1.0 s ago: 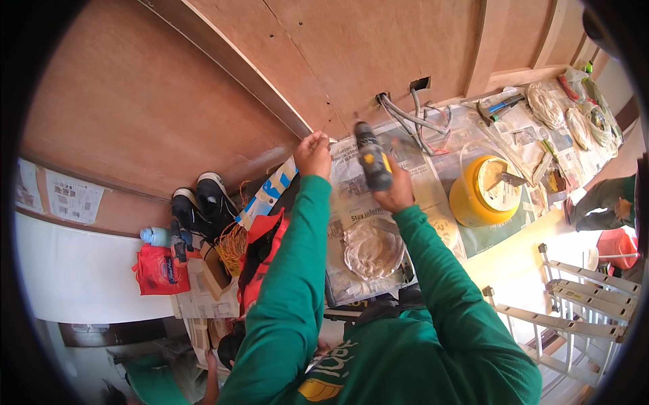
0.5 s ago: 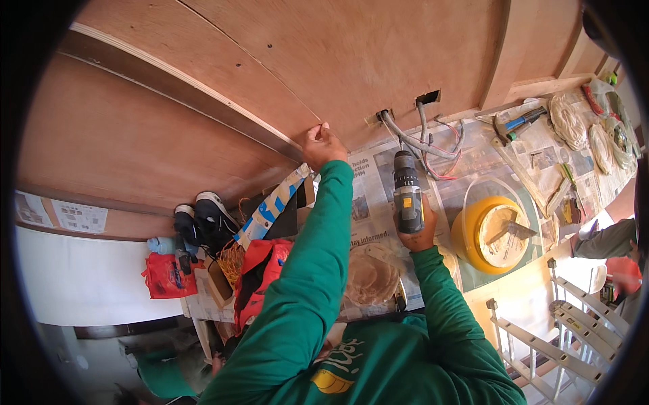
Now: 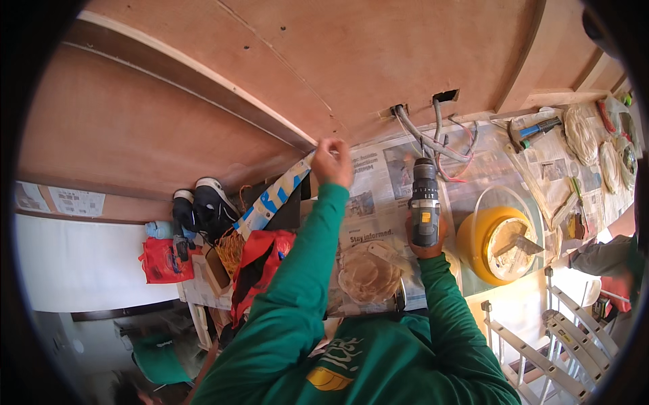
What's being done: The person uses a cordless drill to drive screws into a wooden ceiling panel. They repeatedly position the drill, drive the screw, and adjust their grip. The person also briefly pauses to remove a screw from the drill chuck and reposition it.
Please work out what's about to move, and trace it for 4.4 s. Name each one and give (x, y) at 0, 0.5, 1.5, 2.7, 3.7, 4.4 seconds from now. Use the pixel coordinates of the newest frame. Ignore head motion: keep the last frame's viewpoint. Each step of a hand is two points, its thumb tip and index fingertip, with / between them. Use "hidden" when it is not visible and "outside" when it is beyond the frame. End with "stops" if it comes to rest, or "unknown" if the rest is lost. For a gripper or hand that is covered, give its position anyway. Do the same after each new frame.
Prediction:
black and yellow cordless drill: (425, 205) (445, 195) (451, 199) (446, 202) (454, 204) (379, 183)
left hand: (343, 142)/(339, 145) (157, 239)/(158, 237) (356, 162)/(356, 167) (366, 129)/(363, 136) (424, 142)/(418, 143) (379, 165)/(363, 154)
right hand: (408, 216)/(422, 202) (422, 206)/(430, 202) (428, 207)/(433, 203) (421, 211)/(431, 205) (429, 213)/(437, 201) (383, 217)/(391, 188)

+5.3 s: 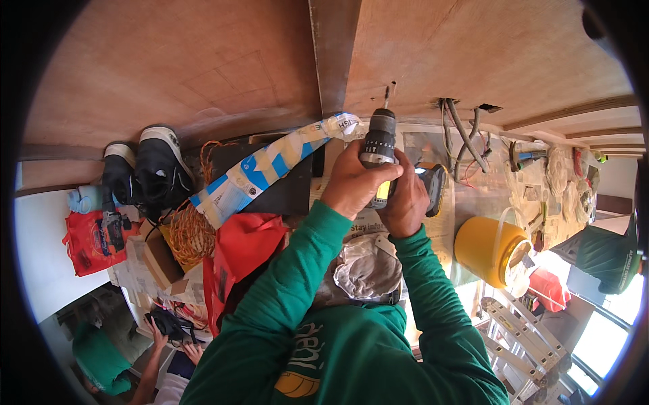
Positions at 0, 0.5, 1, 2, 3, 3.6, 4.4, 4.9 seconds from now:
black and yellow cordless drill: (381, 152) (375, 156) (377, 148) (381, 148) (370, 143) (368, 145) stops
left hand: (399, 163)/(385, 150) (386, 168)/(373, 163) (398, 169)/(370, 154) (400, 168)/(375, 146) (386, 159)/(360, 132) (383, 162)/(356, 133) (374, 173)/(352, 135) (371, 171)/(351, 136)
right hand: (375, 183)/(398, 150) (372, 188)/(397, 154) (381, 173)/(392, 151) (384, 170)/(395, 151) (363, 173)/(376, 164) (360, 175)/(372, 163) (355, 178)/(377, 153) (348, 189)/(377, 154)

